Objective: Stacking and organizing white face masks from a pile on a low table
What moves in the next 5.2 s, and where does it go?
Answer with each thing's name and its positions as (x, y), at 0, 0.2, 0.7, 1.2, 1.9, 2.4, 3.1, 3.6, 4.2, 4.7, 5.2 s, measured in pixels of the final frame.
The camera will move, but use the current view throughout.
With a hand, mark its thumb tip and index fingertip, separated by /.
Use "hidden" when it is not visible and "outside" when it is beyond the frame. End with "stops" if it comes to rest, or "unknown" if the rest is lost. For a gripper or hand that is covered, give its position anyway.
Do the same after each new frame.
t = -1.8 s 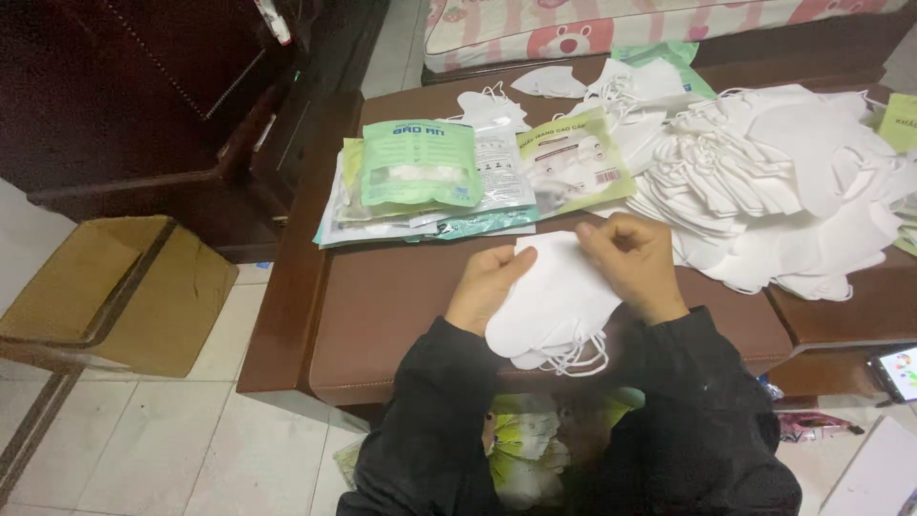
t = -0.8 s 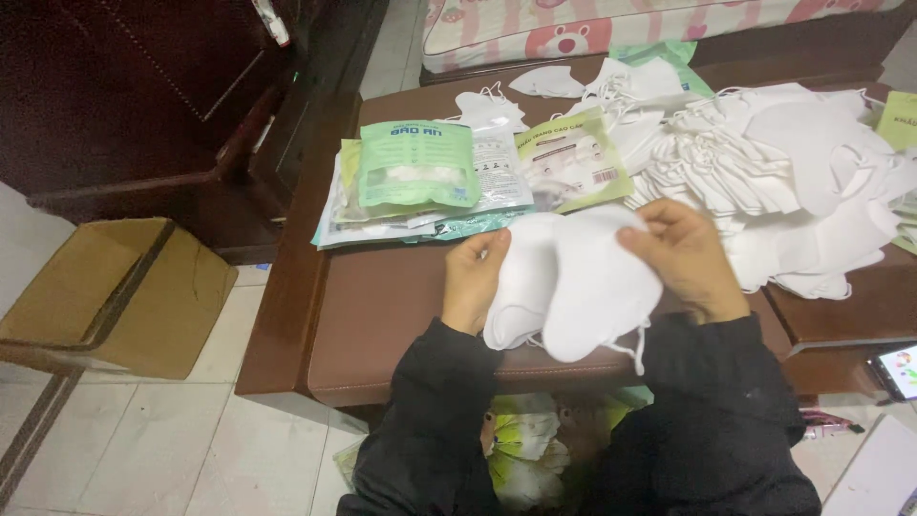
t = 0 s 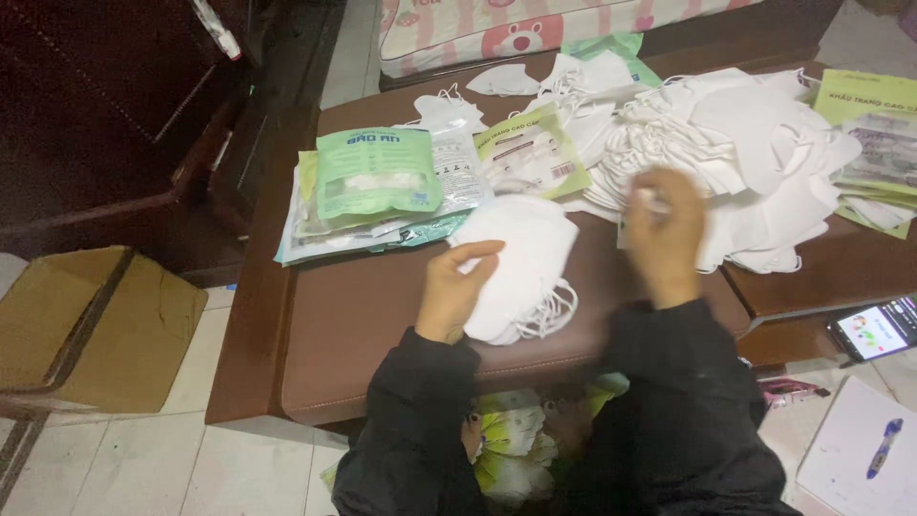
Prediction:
stack of white face masks: (513, 269) (500, 256) (503, 258) (507, 244) (528, 278) (503, 268) (494, 260) (483, 257) (488, 257) (480, 254) (478, 253)
white face mask: (781, 140) (781, 140) (746, 128) (542, 262) (531, 282) (507, 279) (497, 272) (488, 269) (492, 269) (484, 264) (482, 264)
white face mask: hidden hidden hidden hidden hidden hidden hidden (636, 185) (605, 234) (598, 243) (590, 247)
left hand: (497, 259)/(497, 243) (480, 247)/(486, 234) (483, 243)/(490, 233) (501, 256)/(492, 234) (514, 267)/(518, 248) (482, 254)/(491, 244) (469, 251)/(479, 240) (459, 246)/(467, 237) (467, 247)/(470, 233) (464, 248)/(469, 232) (460, 247)/(472, 234)
right hand: (638, 194)/(634, 183) (759, 198)/(786, 162) (757, 187)/(755, 175) (501, 308)/(490, 300) (588, 210)/(595, 194) (678, 159)/(759, 107) (682, 149)/(732, 105) (699, 231)/(675, 212) (645, 237)/(651, 230) (648, 236)/(649, 230) (633, 241)/(624, 238)

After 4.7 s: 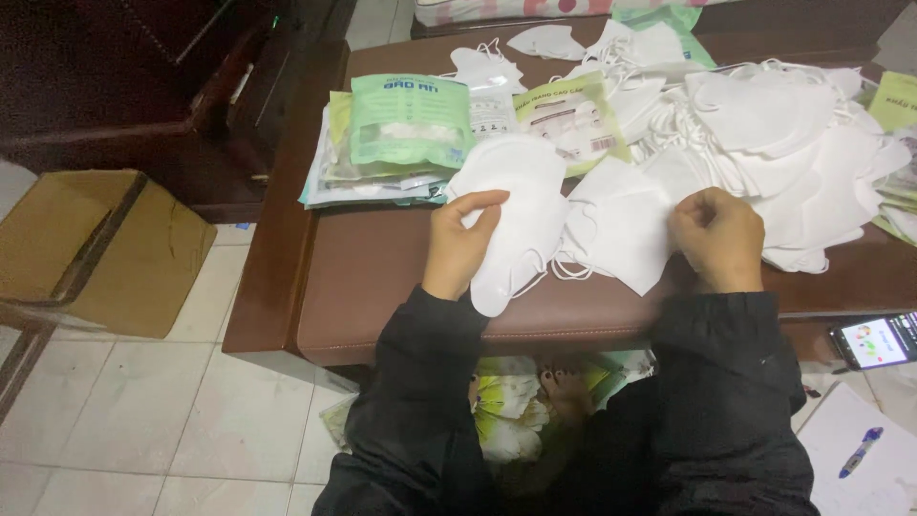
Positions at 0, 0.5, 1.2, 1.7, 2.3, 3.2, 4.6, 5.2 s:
stack of white face masks: (513, 218) (511, 217) (525, 248) (508, 227) (501, 224) (502, 222) (518, 241) (529, 240)
white face mask: (628, 222) (620, 226) (562, 265) (519, 227) (509, 227) hidden hidden hidden
white face mask: hidden hidden hidden (609, 221) (608, 225) (508, 225) hidden hidden
white face mask: hidden hidden hidden hidden hidden (590, 238) (613, 263) (537, 240)
left hand: (498, 210)/(505, 195) (494, 209)/(507, 197) (550, 237)/(541, 228) (488, 212)/(478, 160) (485, 214)/(498, 199) (478, 211)/(470, 164) (511, 213)/(512, 226) (507, 211)/(507, 210)
right hand: (681, 220)/(684, 215) (666, 224)/(657, 220) (565, 218)/(571, 206) (617, 241)/(657, 207) (632, 219)/(643, 212) (606, 246)/(641, 212) (635, 206)/(637, 201) (670, 200)/(695, 183)

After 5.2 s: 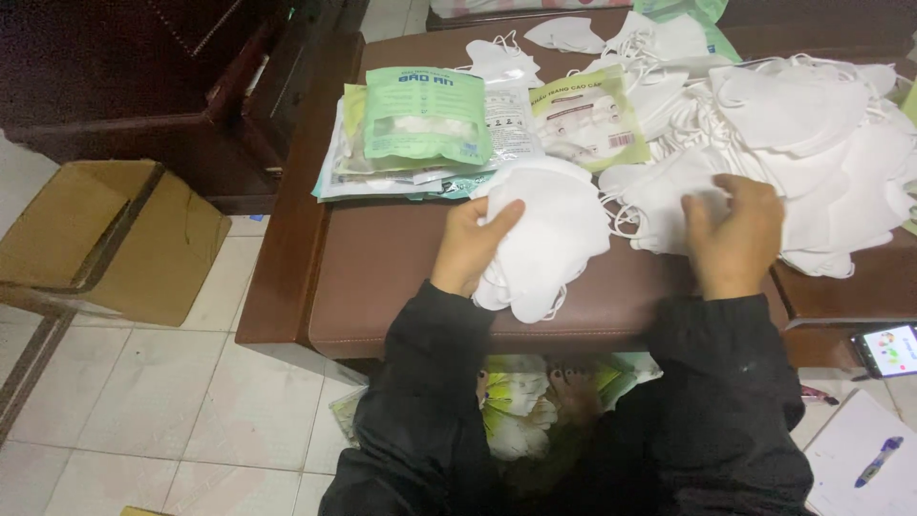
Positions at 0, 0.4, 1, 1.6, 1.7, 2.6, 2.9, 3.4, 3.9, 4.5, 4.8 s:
stack of white face masks: (542, 236) (541, 235) (537, 235) (532, 233) (530, 233) (538, 237) (537, 235) (528, 230) (553, 237) (619, 226) (636, 238)
white face mask: (673, 201) (673, 201) (657, 216) (656, 213) (664, 195) (546, 243) (545, 242) (535, 236) hidden hidden hidden
white face mask: hidden hidden hidden hidden hidden (647, 223) (646, 221) (660, 214) (561, 237) (627, 227) hidden
white face mask: hidden hidden hidden hidden hidden hidden hidden hidden (649, 223) (832, 166) (723, 196)
left hand: (520, 206)/(520, 205) (518, 206)/(517, 206) (520, 203)/(511, 205) (517, 202)/(509, 204) (520, 202)/(510, 205) (521, 204)/(511, 205) (522, 205)/(512, 205) (512, 203)/(512, 208) (530, 208)/(529, 205) (606, 192)/(593, 192) (652, 187)/(646, 176)
right hand: (689, 197)/(715, 180) (676, 215)/(701, 208) (657, 233)/(672, 232) (701, 218)/(717, 178) (706, 203)/(731, 165) (661, 238)/(700, 215) (656, 240)/(682, 221) (694, 206)/(702, 195) (661, 216)/(685, 208) (866, 192)/(872, 199) (759, 192)/(771, 190)

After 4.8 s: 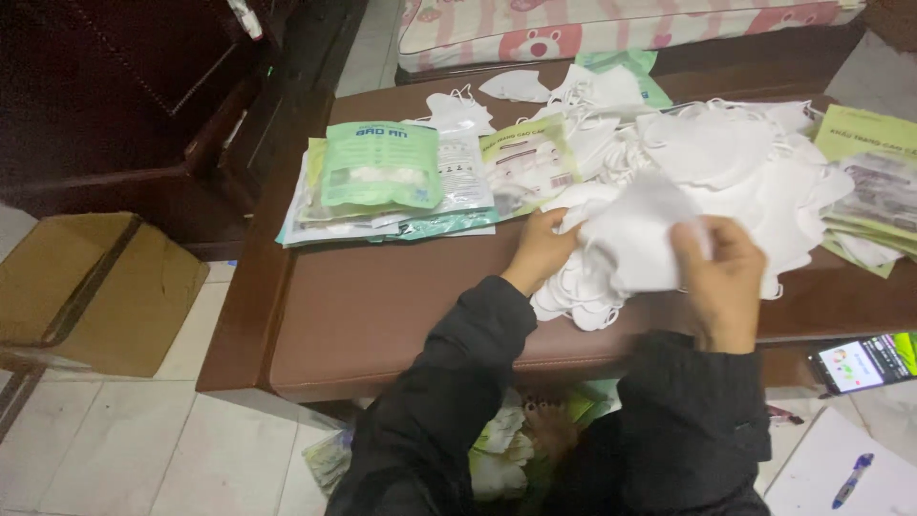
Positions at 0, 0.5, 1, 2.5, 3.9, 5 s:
stack of white face masks: (580, 272) (510, 265) (520, 265) (470, 266) (472, 269) (483, 273)
white face mask: (642, 232) (518, 249) (524, 257) hidden hidden hidden
left hand: (589, 224)/(584, 214) (477, 203)/(487, 203) (498, 246)/(509, 232) (440, 248)/(427, 210) (448, 251)/(456, 235) (452, 256)/(465, 244)
right hand: (671, 228)/(683, 226) (541, 237)/(550, 228) (586, 224)/(597, 209) (581, 254)/(614, 234) (625, 234)/(634, 230) (611, 235)/(623, 218)

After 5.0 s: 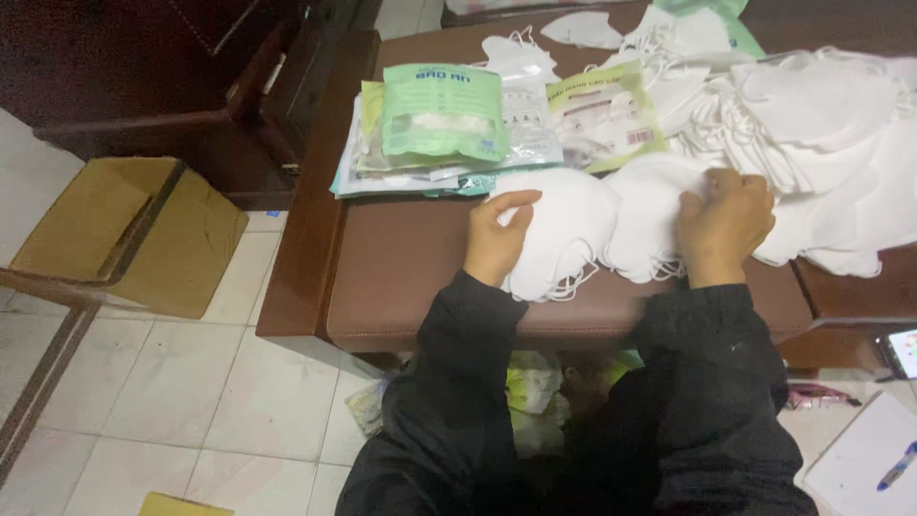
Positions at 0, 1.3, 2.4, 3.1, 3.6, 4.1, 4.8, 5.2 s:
white face mask: hidden hidden (649, 214) (653, 188) (560, 229) (556, 227) (553, 227) (545, 223)
white face mask: hidden hidden hidden hidden (638, 223) (638, 223) (641, 223) (670, 191)
left hand: (524, 210)/(538, 197) (528, 195)/(532, 189) (546, 202)/(544, 203) (520, 195)/(509, 191) (532, 197)/(530, 200) (528, 196)/(522, 198) (526, 196)/(521, 199) (516, 197)/(519, 204)
right hand: (693, 195)/(710, 176) (662, 211)/(690, 188) (668, 193)/(691, 175) (716, 168)/(734, 169) (656, 188)/(672, 168) (648, 208)/(672, 177) (668, 198)/(689, 186) (716, 180)/(739, 169)

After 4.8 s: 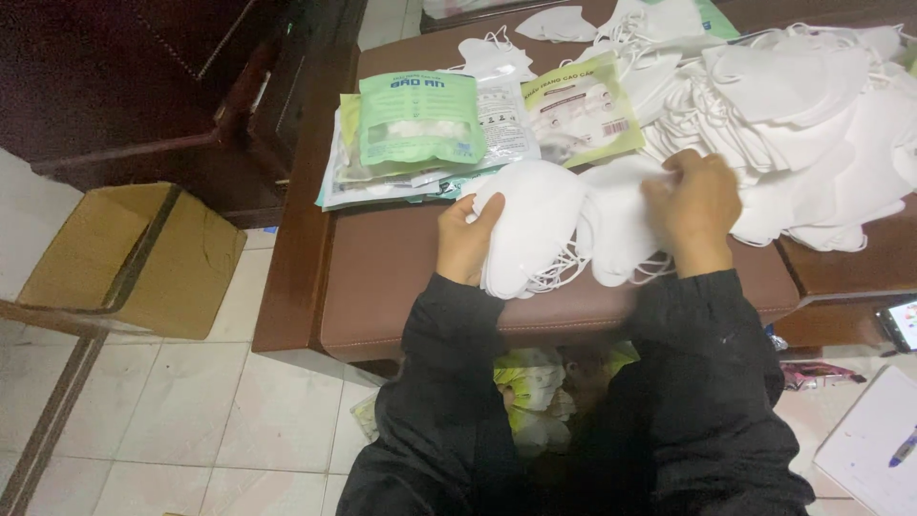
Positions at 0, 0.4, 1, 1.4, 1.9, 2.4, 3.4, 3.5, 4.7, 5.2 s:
stack of white face masks: (530, 226) (522, 224) (537, 244) (542, 247) (517, 224) (545, 232) (537, 220) (512, 210) (553, 221) (612, 216)
white face mask: (625, 212) (648, 178) (585, 211) (564, 230) (613, 192) (563, 216) (542, 216) (516, 206) hidden hidden
white face mask: hidden hidden hidden hidden hidden hidden (608, 217) (608, 217) (608, 217) (729, 155)
left hand: (505, 193)/(501, 197) (495, 195)/(499, 202) (525, 193)/(524, 201) (531, 205)/(527, 208) (497, 194)/(502, 193) (505, 177)/(521, 193) (503, 190)/(496, 193) (479, 183)/(472, 186) (534, 188)/(526, 184) (589, 181)/(581, 169)
right hand: (650, 185)/(670, 171) (693, 163)/(714, 151) (618, 178)/(632, 167) (596, 196)/(605, 180) (666, 169)/(678, 156) (601, 183)/(614, 176) (616, 182)/(627, 169) (621, 214)/(642, 182) (658, 237)/(711, 206) (771, 163)/(769, 164)

